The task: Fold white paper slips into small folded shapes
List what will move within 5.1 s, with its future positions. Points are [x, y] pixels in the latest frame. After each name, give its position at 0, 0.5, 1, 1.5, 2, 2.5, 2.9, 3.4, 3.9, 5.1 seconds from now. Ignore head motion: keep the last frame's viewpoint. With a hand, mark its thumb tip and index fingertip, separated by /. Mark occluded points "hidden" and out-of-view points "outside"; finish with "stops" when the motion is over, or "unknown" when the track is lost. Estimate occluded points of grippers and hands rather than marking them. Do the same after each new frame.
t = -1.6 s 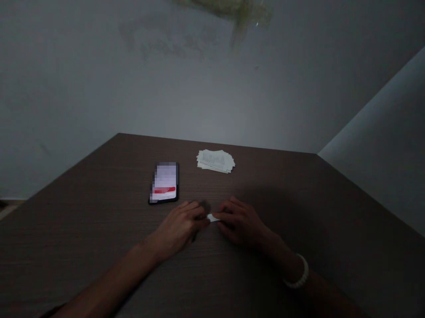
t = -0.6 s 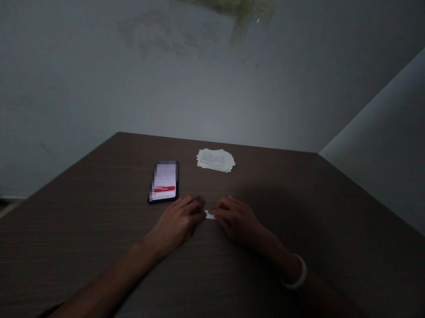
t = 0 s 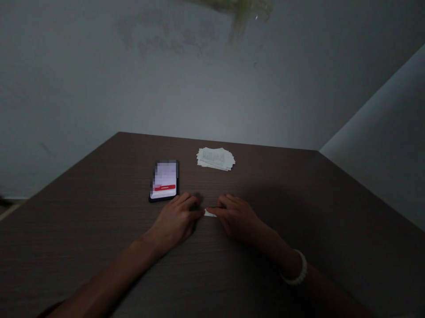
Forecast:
left hand: [196, 217]/[205, 216] [195, 217]/[200, 222] [197, 221]/[205, 224] [197, 223]/[201, 226] [198, 224]/[203, 224] [199, 225]/[206, 224] [199, 225]/[208, 224] [199, 224]/[208, 222] [201, 225]/[211, 221] [203, 214]/[210, 212]
right hand: [220, 216]/[208, 212] [218, 214]/[212, 213] [221, 210]/[217, 212] [223, 219]/[214, 219] [224, 217]/[218, 217] [224, 222]/[210, 217] [222, 217]/[211, 213] [227, 215]/[219, 212] [226, 217]/[226, 219] [220, 212]/[221, 215]

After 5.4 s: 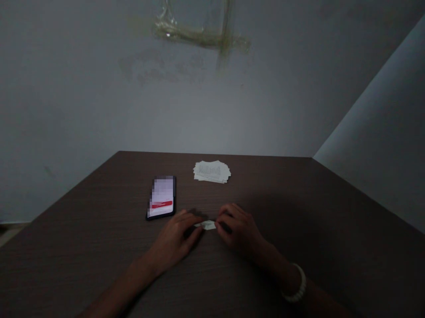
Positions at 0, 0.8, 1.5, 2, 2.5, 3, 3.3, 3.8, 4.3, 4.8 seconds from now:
left hand: [202, 227]/[209, 224] [199, 224]/[203, 225] [196, 221]/[197, 225] [197, 222]/[198, 224] [199, 225]/[199, 226] [199, 224]/[197, 230] [200, 225]/[197, 233] [201, 227]/[205, 228] [203, 223]/[207, 228] [203, 226]/[201, 239]
right hand: [218, 223]/[218, 225] [219, 224]/[220, 227] [218, 225]/[218, 224] [217, 224]/[218, 227] [221, 219]/[221, 223] [218, 223]/[219, 226] [217, 222]/[218, 228] [213, 224]/[215, 228] [211, 226]/[209, 228] [212, 225]/[213, 228]

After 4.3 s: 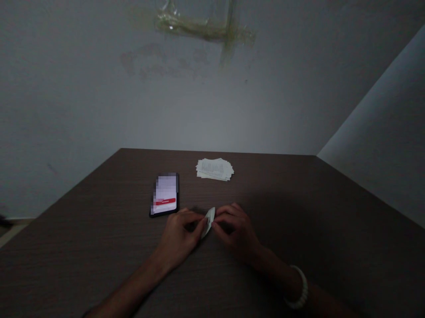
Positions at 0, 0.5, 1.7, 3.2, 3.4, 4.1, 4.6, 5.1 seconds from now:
small folded white paper: [209, 221] [210, 225] [210, 225] [253, 172] [250, 169] [253, 173] stops
white printed paper slip: hidden hidden hidden hidden hidden [213, 167] [213, 169] [208, 218]
left hand: [207, 221]/[211, 226] [207, 224]/[205, 236] [206, 223]/[203, 236] [202, 225]/[203, 233] [202, 226]/[203, 233] [201, 227]/[203, 234] [200, 226]/[202, 233] [198, 224]/[201, 222]
right hand: [214, 224]/[213, 226] [216, 223]/[216, 226] [216, 223]/[217, 227] [257, 176]/[258, 175] [247, 176]/[246, 176] [219, 178]/[217, 168] [221, 172]/[222, 176] [218, 226]/[218, 227]

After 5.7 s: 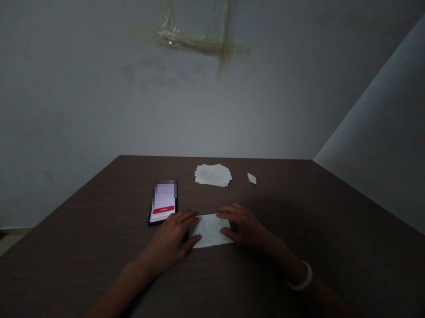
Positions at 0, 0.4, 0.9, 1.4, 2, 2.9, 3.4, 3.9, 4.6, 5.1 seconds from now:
white printed paper slip: [211, 231] [212, 230] [212, 229] [212, 230] [214, 232] [214, 237] [215, 224] [219, 244] [222, 248] [221, 250]
left hand: [198, 237]/[201, 221] [198, 236]/[200, 220] [197, 236]/[203, 217] [199, 242]/[207, 217] [200, 244]/[210, 233] [197, 238]/[206, 226] [205, 225]/[204, 227] [206, 226]/[208, 232] stops
right hand: [223, 231]/[217, 217] [223, 231]/[218, 215] [223, 231]/[216, 214] [224, 229]/[218, 211] [226, 235]/[218, 227] [224, 237]/[220, 232] [217, 225]/[216, 226] [214, 229]/[211, 226] stops

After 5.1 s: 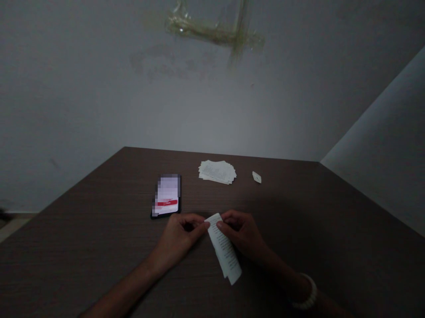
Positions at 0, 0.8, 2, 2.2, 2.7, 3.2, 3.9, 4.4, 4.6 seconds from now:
white printed paper slip: [224, 248] [225, 252] [226, 253] [226, 254] [229, 264] [226, 257] [221, 256] [219, 241] [217, 240]
left hand: [210, 225]/[211, 231] [212, 226]/[212, 234] [212, 226]/[214, 234] [212, 227]/[214, 235] [214, 233]/[215, 244] [220, 240]/[217, 256] [218, 237]/[213, 255] [214, 230]/[214, 235] [215, 230]/[215, 237]

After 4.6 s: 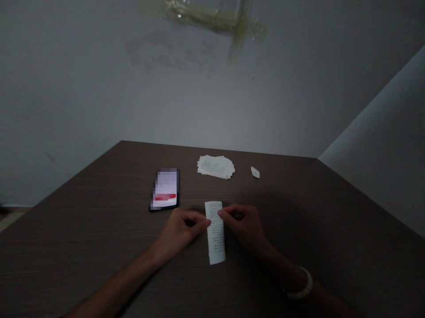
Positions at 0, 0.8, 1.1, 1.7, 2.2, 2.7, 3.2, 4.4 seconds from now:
white printed paper slip: [215, 232] [214, 223] [213, 219] [212, 216] [213, 212] [214, 208] [213, 205] [215, 245]
left hand: [212, 222]/[213, 230] [211, 221]/[211, 227] [209, 219]/[209, 223] [210, 220]/[210, 228] [211, 223]/[210, 230] [212, 223]/[211, 231] [210, 220]/[211, 228] [208, 219]/[208, 213]

